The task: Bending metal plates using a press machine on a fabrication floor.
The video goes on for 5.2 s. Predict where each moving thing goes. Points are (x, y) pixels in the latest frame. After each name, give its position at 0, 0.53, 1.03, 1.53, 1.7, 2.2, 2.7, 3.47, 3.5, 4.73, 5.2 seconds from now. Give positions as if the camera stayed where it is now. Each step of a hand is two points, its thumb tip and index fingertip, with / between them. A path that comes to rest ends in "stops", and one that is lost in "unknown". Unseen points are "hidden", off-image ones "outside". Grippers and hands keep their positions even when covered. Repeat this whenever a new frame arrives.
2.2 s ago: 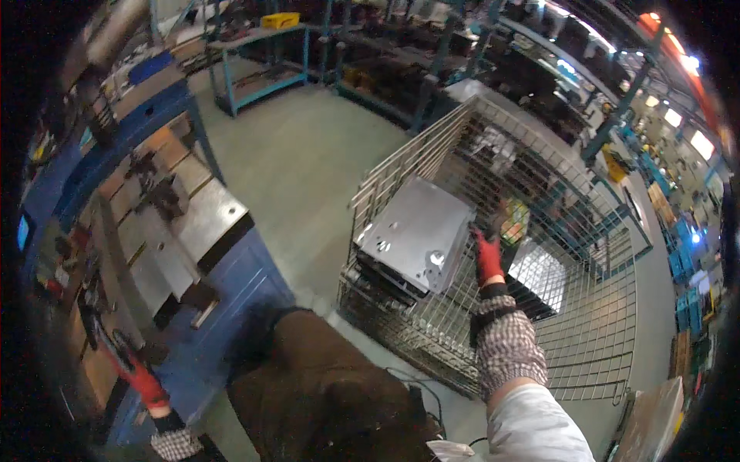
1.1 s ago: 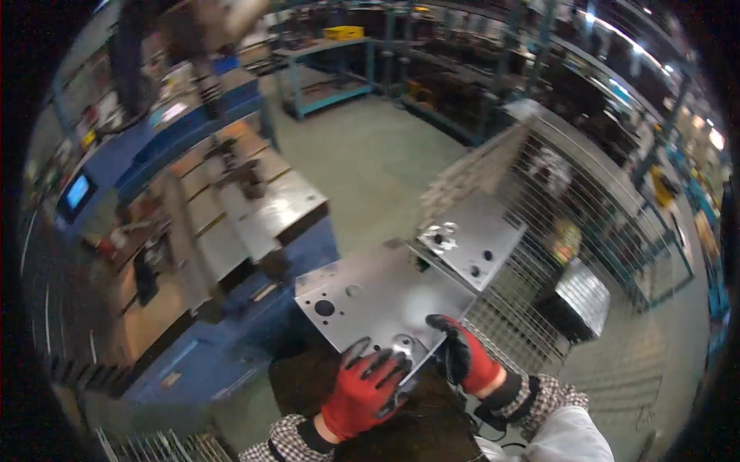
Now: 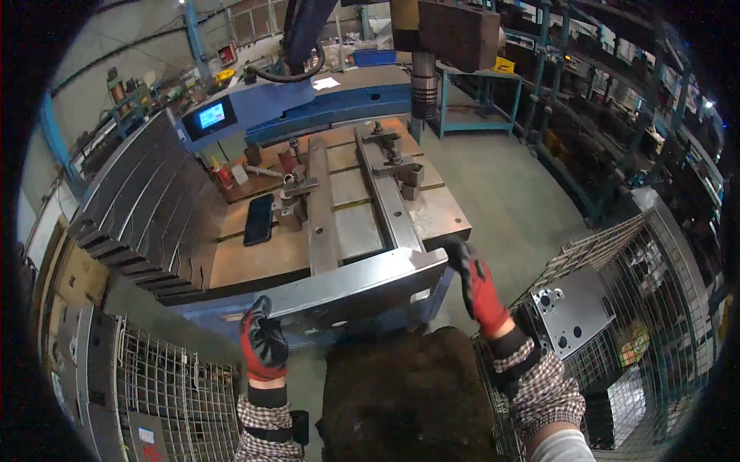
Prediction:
silver flanged metal plate with holes: (353, 300) (338, 307) (360, 294) (352, 285) (349, 285) (364, 283) (365, 285) (368, 286) (368, 287) (358, 286) (360, 287)
black and yellow tapping head on a swing arm: (416, 25) (416, 25) (416, 25) (416, 25) (416, 25) (416, 25) (415, 17) (407, 133) (401, 139) (365, 173) (366, 174)
left hand: (257, 316)/(263, 300) (237, 326)/(244, 313) (265, 306)/(271, 295) (261, 292)/(268, 281) (266, 289)/(269, 275) (370, 283)/(368, 236) (370, 284)/(367, 239) (374, 281)/(370, 240) stops
right hand: (445, 266)/(451, 237) (429, 204)/(439, 198) (419, 194)/(431, 184) (424, 248)/(431, 222) (406, 255)/(419, 223) (423, 232)/(422, 213) outside (467, 58)/(455, 14) (462, 69)/(450, 22) (385, 135)/(374, 92) (386, 136)/(371, 92)

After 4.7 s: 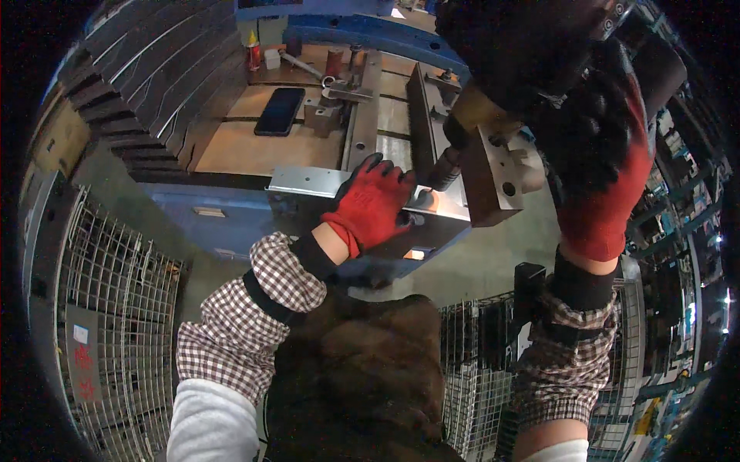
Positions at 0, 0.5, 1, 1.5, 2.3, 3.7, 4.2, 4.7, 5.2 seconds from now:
right hand: (565, 98)/(579, 57) (565, 99)/(581, 56) (555, 101)/(573, 56) (555, 106)/(571, 60) (615, 170)/(618, 139) (461, 215)/(459, 198) (526, 201)/(519, 185) (629, 124)/(620, 82) (598, 107)/(592, 75)

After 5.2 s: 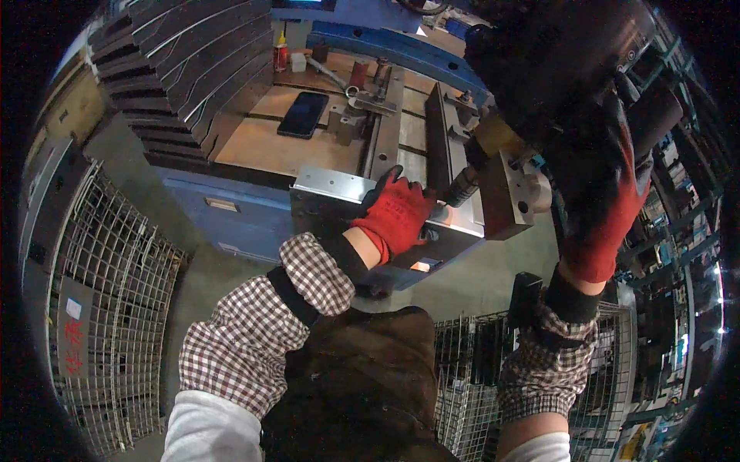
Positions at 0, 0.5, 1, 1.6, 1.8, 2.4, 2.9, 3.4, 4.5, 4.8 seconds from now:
silver flanged metal plate with holes: (388, 225) (384, 226) (386, 225) (381, 220) (377, 222) (373, 210) (366, 212) (365, 212) (357, 211) (370, 212)
black and yellow tapping head on a swing arm: (499, 133) (494, 131) (506, 120) (477, 63) (425, 53) (380, 71) (375, 77) (372, 81) (363, 79) (386, 81)
left hand: (415, 240)/(425, 192) (411, 238)/(421, 192) (416, 239)/(426, 191) (419, 239)/(424, 193) (418, 238)/(423, 194) (426, 227)/(425, 185) (420, 233)/(420, 192) (426, 223)/(425, 184) (415, 214)/(419, 176) (429, 223)/(431, 191)
right hand: (610, 140)/(607, 110) (611, 142)/(595, 92) (622, 120)/(616, 75) (584, 17)/outside outside outside outside outside outside outside

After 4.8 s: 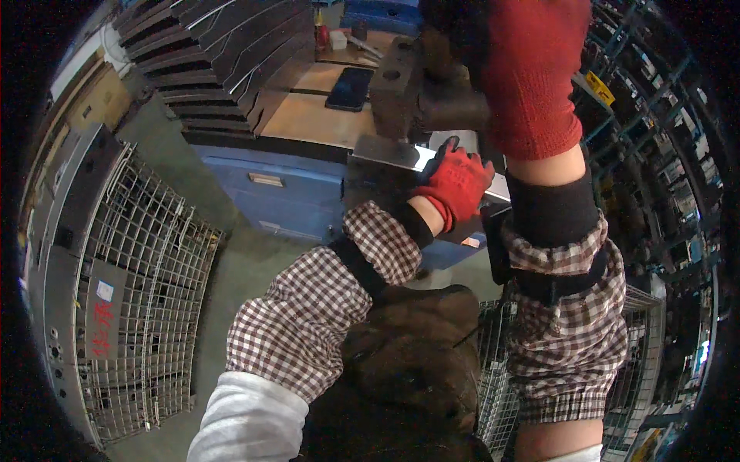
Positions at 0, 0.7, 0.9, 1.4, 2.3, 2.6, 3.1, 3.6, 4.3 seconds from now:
silver flanged metal plate with holes: (416, 187) (403, 188) (401, 187) (404, 186) (404, 182) (407, 183) (400, 182) stops
black and yellow tapping head on a swing arm: (439, 52) (424, 52) (422, 52) (424, 52) (416, 56) stops
left hand: (475, 198)/(477, 166) (463, 187)/(465, 169) (464, 190)/(458, 174) (472, 207)/(467, 171) (466, 202)/(460, 170) (472, 203)/(466, 169) (471, 205)/(467, 168) (468, 182)/(468, 153) (474, 179)/(473, 146)
right hand: outside outside outside outside outside outside (546, 89)/(536, 70) (445, 123)/(449, 116) (442, 117)/(447, 115)

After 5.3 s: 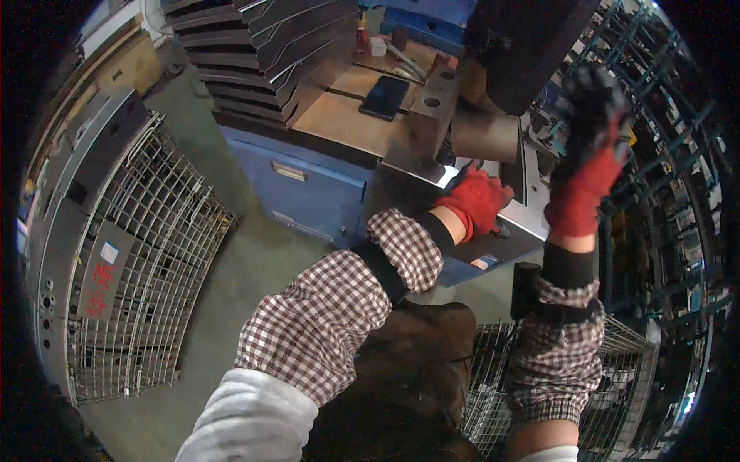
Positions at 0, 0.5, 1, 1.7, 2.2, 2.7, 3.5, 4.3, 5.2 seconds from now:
silver flanged metal plate with holes: (442, 201) (445, 199) (446, 199) (451, 198) (466, 215) (486, 241) (473, 215) (470, 207) (457, 209)
black and yellow tapping head on a swing arm: (480, 83) (486, 80) (487, 80) (495, 80) (525, 21) (524, 23) (524, 23) (524, 23) (517, 31)
left hand: (490, 231)/(496, 194) (496, 232)/(501, 195) (496, 234)/(508, 195) (496, 234)/(508, 198) (494, 233)/(509, 193) (493, 268)/(516, 217) (411, 230)/(432, 223) (496, 235)/(518, 178) (497, 229)/(510, 184)
right hand: (592, 108)/(587, 85) (545, 47)/outside (558, 15)/outside (557, 8)/outside unknown

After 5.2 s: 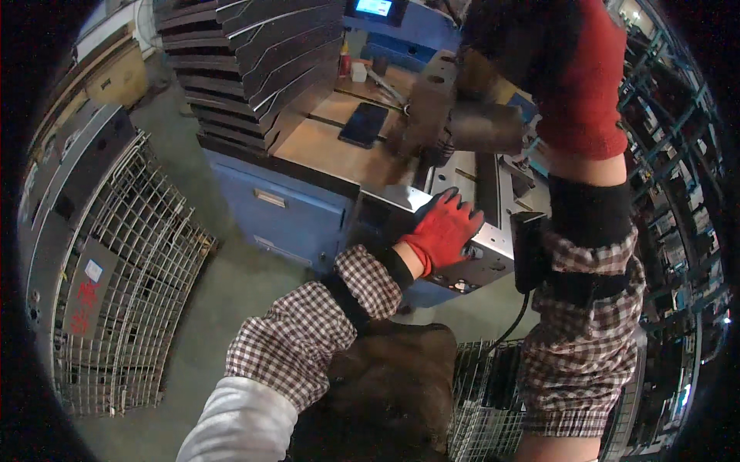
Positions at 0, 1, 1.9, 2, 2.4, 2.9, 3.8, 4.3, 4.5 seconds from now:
silver flanged metal plate with holes: (425, 237) (424, 235) (418, 234) (411, 232) (415, 234) (414, 232) (409, 231) (404, 227) (413, 229)
black and yellow tapping head on a swing arm: (480, 72) (453, 110) (454, 115) (444, 110) (445, 110) (445, 114) (445, 114) (436, 108) (448, 113)
left hand: (464, 254)/(476, 212) (462, 253)/(474, 215) (469, 244)/(479, 215) (460, 236)/(463, 203) (468, 243)/(473, 208) (475, 250)/(481, 212) (464, 245)/(471, 206) (454, 238)/(458, 207) (464, 233)/(469, 205)
right hand: outside (483, 11)/outside (479, 33)/outside (465, 22)/outside (467, 22)/outside (477, 15)/outside (474, 157)/(460, 164) (467, 152)/(460, 157) (461, 160)/(471, 159)

